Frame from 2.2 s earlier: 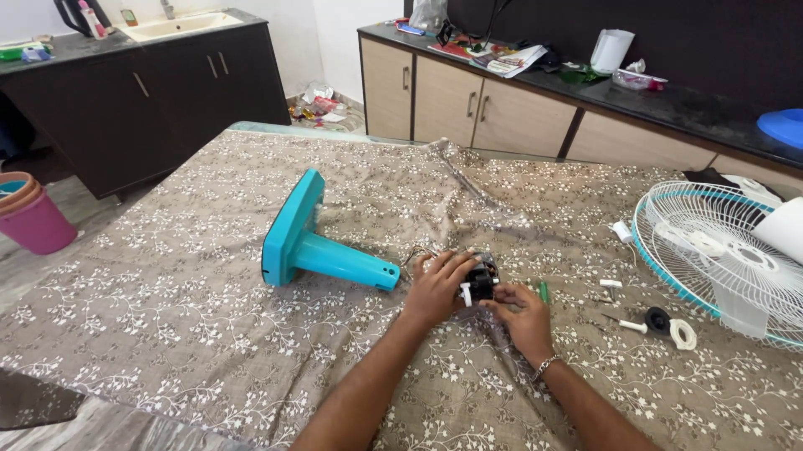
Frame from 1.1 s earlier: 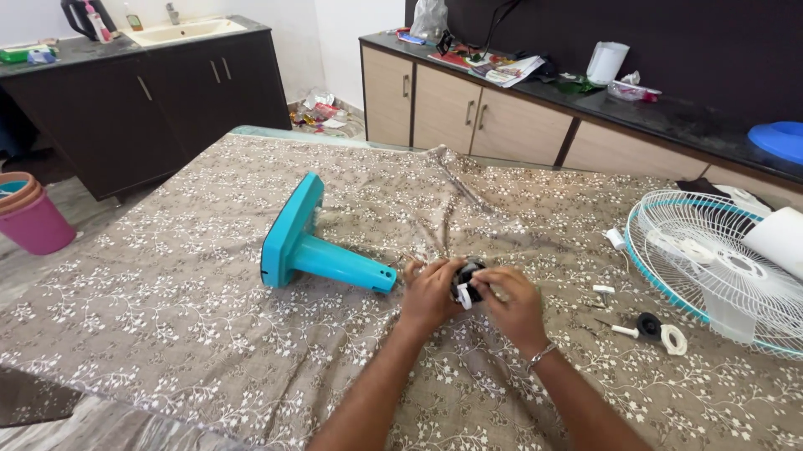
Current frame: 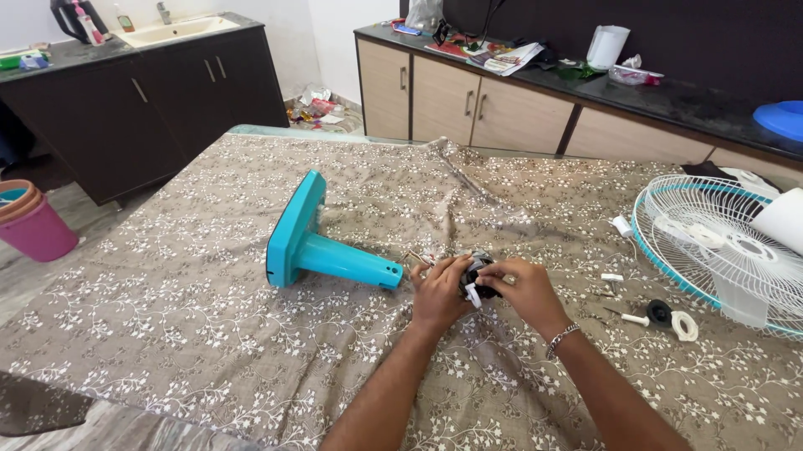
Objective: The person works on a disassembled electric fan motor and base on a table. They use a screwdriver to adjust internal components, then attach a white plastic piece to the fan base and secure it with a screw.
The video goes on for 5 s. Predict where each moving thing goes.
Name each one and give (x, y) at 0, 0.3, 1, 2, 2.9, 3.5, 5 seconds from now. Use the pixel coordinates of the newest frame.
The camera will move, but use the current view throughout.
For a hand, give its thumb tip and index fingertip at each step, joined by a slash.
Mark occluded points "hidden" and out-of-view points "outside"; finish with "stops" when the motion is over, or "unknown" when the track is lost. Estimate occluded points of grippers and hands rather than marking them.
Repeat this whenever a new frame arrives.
green screwdriver: (543, 291) (543, 291) (543, 291) (543, 291) (543, 291) (543, 291) (480, 291)
right hand: (483, 283)/(482, 273) (484, 290)/(480, 282) (489, 285)/(485, 279) (477, 285)/(478, 280) (473, 273)/(471, 272) (532, 286)/(553, 279) (472, 298)/(488, 286)

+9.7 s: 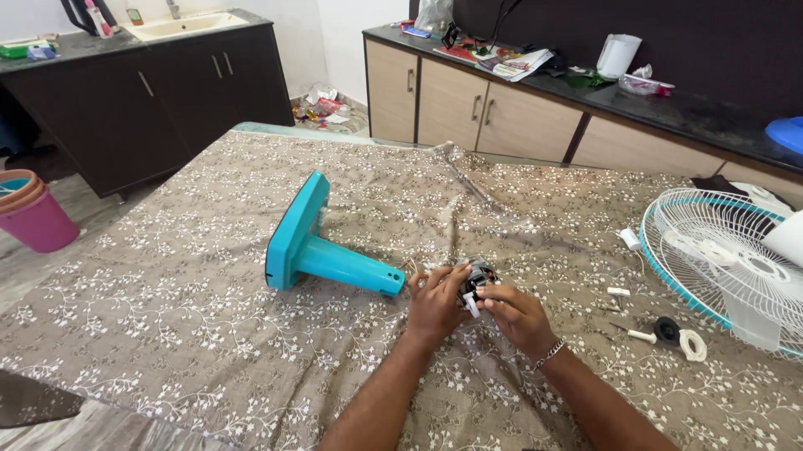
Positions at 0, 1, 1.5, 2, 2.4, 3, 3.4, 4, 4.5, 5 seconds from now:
right hand: (481, 312)/(486, 303) (473, 321)/(471, 313) (477, 318)/(473, 313) (477, 318)/(476, 312) (475, 319)/(473, 309) (478, 313)/(479, 301) (478, 316)/(479, 304) (482, 317)/(480, 310) stops

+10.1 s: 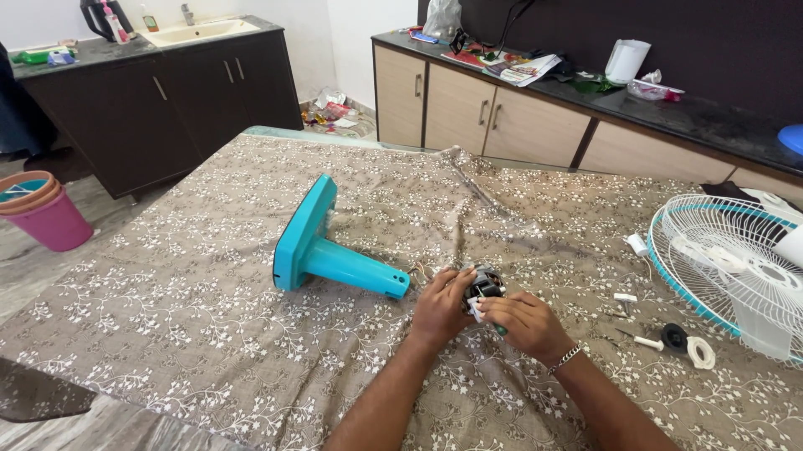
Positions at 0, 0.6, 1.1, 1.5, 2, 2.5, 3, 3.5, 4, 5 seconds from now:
teal fan base: (322, 254) (322, 254) (322, 254) (322, 254) (322, 254) (322, 254) (322, 254) (322, 254) (328, 262) (356, 269)
black and silver fan motor: (484, 288) (483, 287) (481, 286) (483, 287) (486, 295) (482, 301) (485, 307) (486, 303) (481, 309) (519, 308)
green screwdriver: (497, 324) (489, 303) (516, 291) (534, 283) (554, 274) (574, 303) (576, 307) stops
white plastic bracket: hidden hidden hidden hidden hidden (425, 294) (425, 294) (425, 294) (434, 303) (471, 291)
left hand: (478, 320)/(472, 272) (480, 318)/(473, 271) (477, 316)/(469, 269) (479, 312)/(472, 271) (478, 319)/(479, 276) (476, 325)/(476, 281) (475, 340)/(479, 287) (372, 258)/(367, 265) (383, 275)/(369, 279) (420, 285)/(428, 280)
right hand: (491, 314)/(488, 314) (485, 320)/(486, 310) (485, 321)/(487, 318) (479, 315)/(488, 301) (546, 279)/(547, 257) (563, 302)/(568, 293) (522, 292)/(535, 290) (478, 306)/(505, 261) (464, 311)/(479, 273) (508, 305)/(520, 263)

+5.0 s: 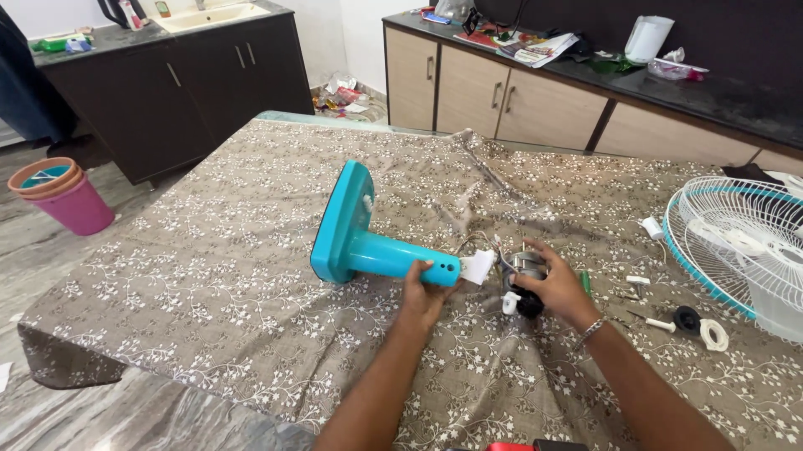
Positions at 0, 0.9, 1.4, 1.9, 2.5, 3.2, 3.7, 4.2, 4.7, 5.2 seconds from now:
teal fan base: (365, 247) (365, 251) (361, 251) (356, 254) (358, 257) (372, 247) (370, 251) (373, 257) (378, 255) (400, 259)
black and silver fan motor: (524, 283) (526, 300) (527, 312) (527, 312) (527, 312) (527, 312) (527, 312) (531, 308) stops
white plastic bracket: (477, 267) (475, 292) (475, 292) (475, 292) (475, 292) (475, 292) (475, 292) (477, 299) (485, 295) (494, 291)
left hand: (428, 263)/(436, 259) (429, 266)/(435, 259) (427, 266)/(434, 253) (423, 268)/(419, 248) (428, 265)/(428, 246) (434, 271)/(440, 255) (434, 268)/(441, 258) (442, 272)/(451, 266) (445, 278)/(454, 268) (461, 289)/(466, 280)
right hand: (514, 281)/(526, 240) (500, 302)/(518, 260) (476, 260)/(472, 245) (474, 277)/(461, 255) (470, 259)/(475, 258) (466, 262)/(457, 249) (478, 262)/(468, 257) (495, 286)/(507, 259) (511, 281)/(521, 278) (520, 269)/(531, 279)

